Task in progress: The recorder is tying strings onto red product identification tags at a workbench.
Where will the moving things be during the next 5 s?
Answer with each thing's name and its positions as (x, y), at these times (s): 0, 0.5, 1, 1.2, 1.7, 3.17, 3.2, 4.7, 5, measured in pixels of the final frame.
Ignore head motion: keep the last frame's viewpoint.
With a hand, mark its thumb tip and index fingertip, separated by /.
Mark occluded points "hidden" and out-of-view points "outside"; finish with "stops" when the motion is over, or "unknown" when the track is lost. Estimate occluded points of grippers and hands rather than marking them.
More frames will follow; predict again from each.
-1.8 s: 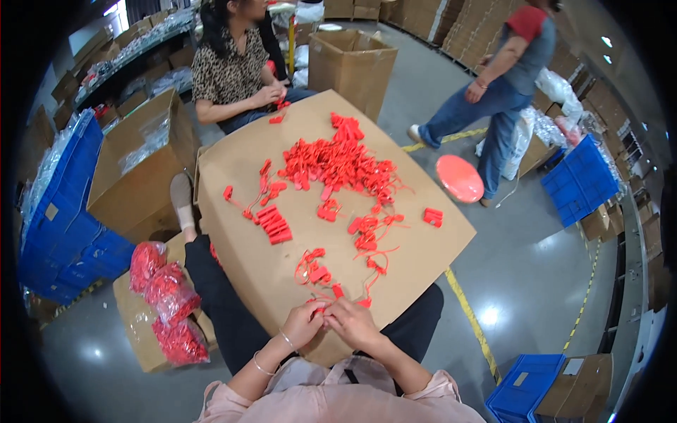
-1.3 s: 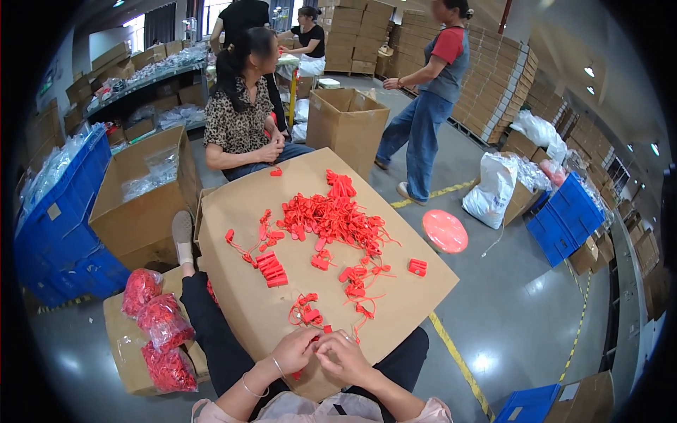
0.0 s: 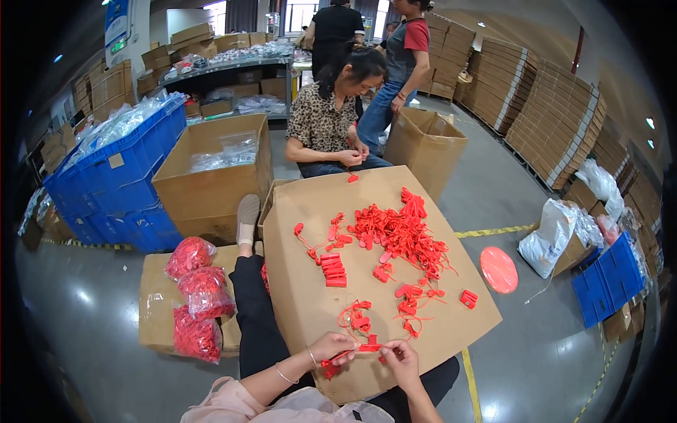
bunch of red tags with strings: (365, 348) (362, 367) (349, 357) (345, 355) (351, 350) (360, 358) (360, 359) (348, 363) (350, 369)
left hand: (358, 346)/(356, 353) (366, 362)/(364, 368) (360, 336)/(365, 343) (354, 337)/(357, 340) (357, 344)/(360, 345) (360, 352)/(362, 351) (360, 352)/(362, 351) (349, 339)/(351, 342) (359, 359)/(355, 366)
right hand: (384, 350)/(385, 348) (379, 348)/(377, 347) (369, 348)/(363, 348) (364, 348)/(365, 347) (364, 350)/(367, 348) (366, 352)/(366, 348) (365, 353)/(366, 348) (363, 362)/(362, 358) (365, 366)/(364, 362)

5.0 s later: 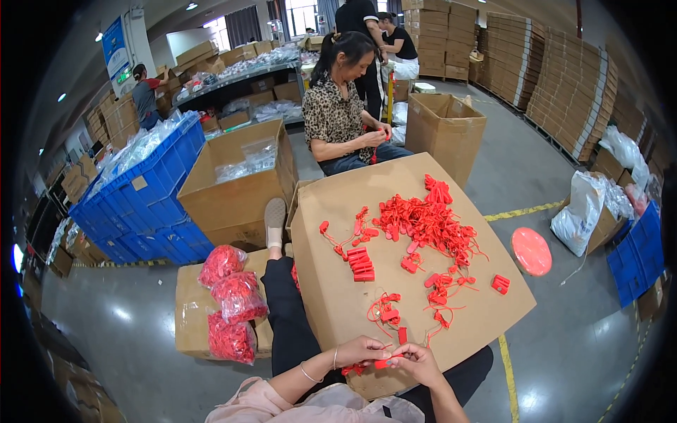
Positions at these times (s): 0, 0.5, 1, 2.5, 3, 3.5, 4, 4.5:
bunch of red tags with strings: (379, 364) (380, 368) (382, 361) (387, 346) (377, 339) (373, 330) (364, 317) (362, 331)
left hand: (387, 353)/(385, 360) (381, 359)/(375, 364) (384, 358)/(389, 357) (386, 342)/(386, 329) (379, 338)/(383, 331) (376, 331)/(379, 324) (359, 311)/(363, 306) (355, 327)/(359, 322)
right hand: (394, 360)/(393, 356) (396, 365)/(393, 362) (406, 341)/(406, 339) (399, 345)/(397, 340) (430, 203)/(436, 182) (385, 321)/(368, 309) (367, 353)/(358, 348) (384, 340)/(376, 335)

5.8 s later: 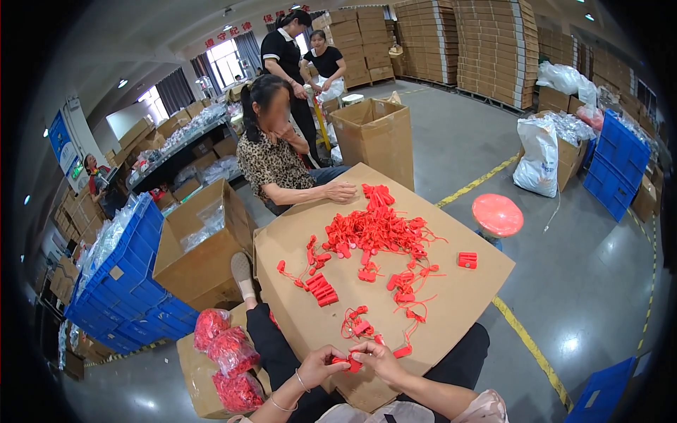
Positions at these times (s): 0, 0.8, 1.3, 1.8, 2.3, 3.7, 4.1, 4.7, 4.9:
bunch of red tags with strings: (349, 363) (356, 359) (359, 360) (363, 357) (363, 354) (369, 365) (377, 364) (370, 296) (353, 102)
single red plastic tag: hidden hidden hidden hidden hidden (336, 292) (342, 287) (330, 326) (341, 338)
left hand: (346, 366)/(344, 359) (350, 358)/(349, 355) (352, 360)/(354, 356) (349, 358)/(354, 352) (348, 354)/(351, 353) (336, 302)/(333, 294) (343, 296)/(342, 293) (333, 327)/(327, 325) (346, 340)/(340, 339)
right hand: (355, 355)/(349, 352) (363, 358)/(356, 358) (365, 361)/(360, 360) (371, 357)/(366, 356) (368, 354)/(364, 354) (376, 366)/(374, 363) (383, 366)/(378, 363) (376, 290)/(368, 291) (365, 132)/(360, 131)

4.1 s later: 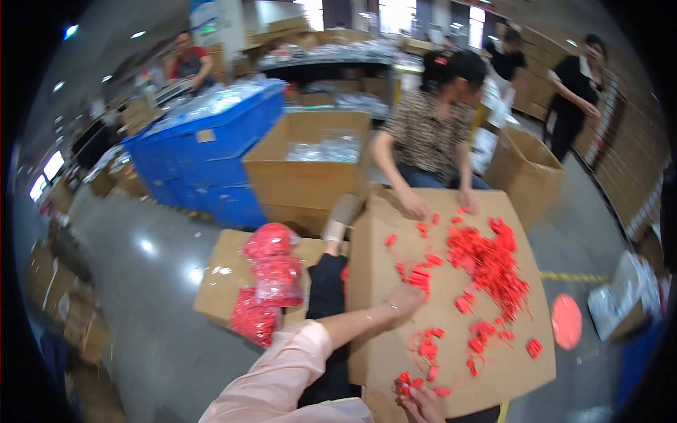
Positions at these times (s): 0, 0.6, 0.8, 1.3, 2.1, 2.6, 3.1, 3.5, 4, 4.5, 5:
bunch of red tags with strings: (407, 385) (450, 325) (548, 144) hidden hidden hidden hidden hidden hidden hidden hidden
tangled cluster of red tags with strings: (427, 347) (427, 347) (427, 347) (427, 347) (420, 335) (436, 357) (413, 355) (412, 349) (422, 356) (414, 356) (412, 362)
single red plastic tag: (419, 294) (390, 325) (391, 342) (375, 339) (379, 353) (383, 345) (399, 329) (417, 332) (426, 338) (412, 325) (415, 338)
left hand: (415, 303)/(415, 299) (392, 329)/(387, 322) (395, 348)/(390, 342) (373, 339)/(374, 340) (380, 355)/(379, 353) (382, 346)/(382, 346) (397, 322)/(410, 324) (412, 326)/(419, 325) (421, 337)/(426, 335) (410, 326)/(414, 322) (412, 341)/(409, 348)
right hand: (412, 390)/(409, 384) (458, 323)/(450, 319) (541, 179)/(538, 174) (443, 348)/(442, 343) (411, 345)/(416, 341) (436, 338)/(431, 332) (406, 361)/(399, 351) (444, 331)/(427, 324) (486, 332)/(484, 322) (456, 339)/(451, 337) (424, 353)/(426, 351)

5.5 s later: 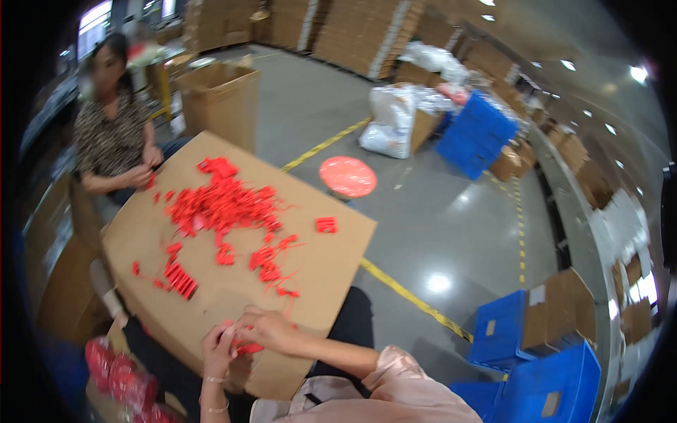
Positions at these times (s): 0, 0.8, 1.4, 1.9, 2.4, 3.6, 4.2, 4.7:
tangled cluster of red tags with strings: (241, 344) (241, 345) (243, 345) (241, 346) (243, 344) (232, 343) (246, 345) (261, 344)
single red plastic tag: (227, 327) (236, 345) (239, 345) (238, 346) (240, 344) hidden hidden hidden
left hand: (229, 328)/(234, 334) (233, 349)/(236, 337) (236, 348)/(240, 337) (237, 348)/(240, 338) (241, 346)/(245, 336) (225, 319)/(227, 315) (235, 320)/(242, 327) (257, 340)/(259, 339)
right hand: (241, 332)/(240, 327) (251, 337)/(247, 334) (250, 340)/(248, 337) (251, 343)/(248, 339) (251, 343)/(249, 339) (232, 294)/(232, 296) (251, 334)/(242, 334) (253, 316)/(246, 312)

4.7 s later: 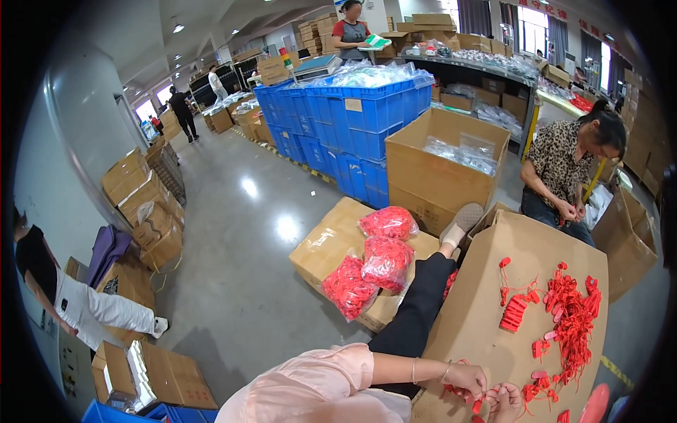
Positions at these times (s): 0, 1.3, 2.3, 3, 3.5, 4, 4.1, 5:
tangled cluster of red tags with strings: (474, 401) (476, 392) (474, 391) (472, 395) (469, 388) (477, 387) (474, 392) (480, 383)
left hand: (479, 397)/(478, 398) (492, 385)/(492, 385) (479, 388)/(480, 385) (476, 399)/(471, 402) (471, 378)/(466, 383) (469, 395)/(472, 394) (469, 396)/(471, 396) (483, 371)/(484, 366)
right hand: (500, 391)/(502, 384) (492, 393)/(497, 391) (481, 395)/(484, 392) (484, 394)/(483, 390) (457, 405)/(463, 400) (490, 397)/(493, 394) (498, 398)/(498, 392) (491, 386)/(496, 378)

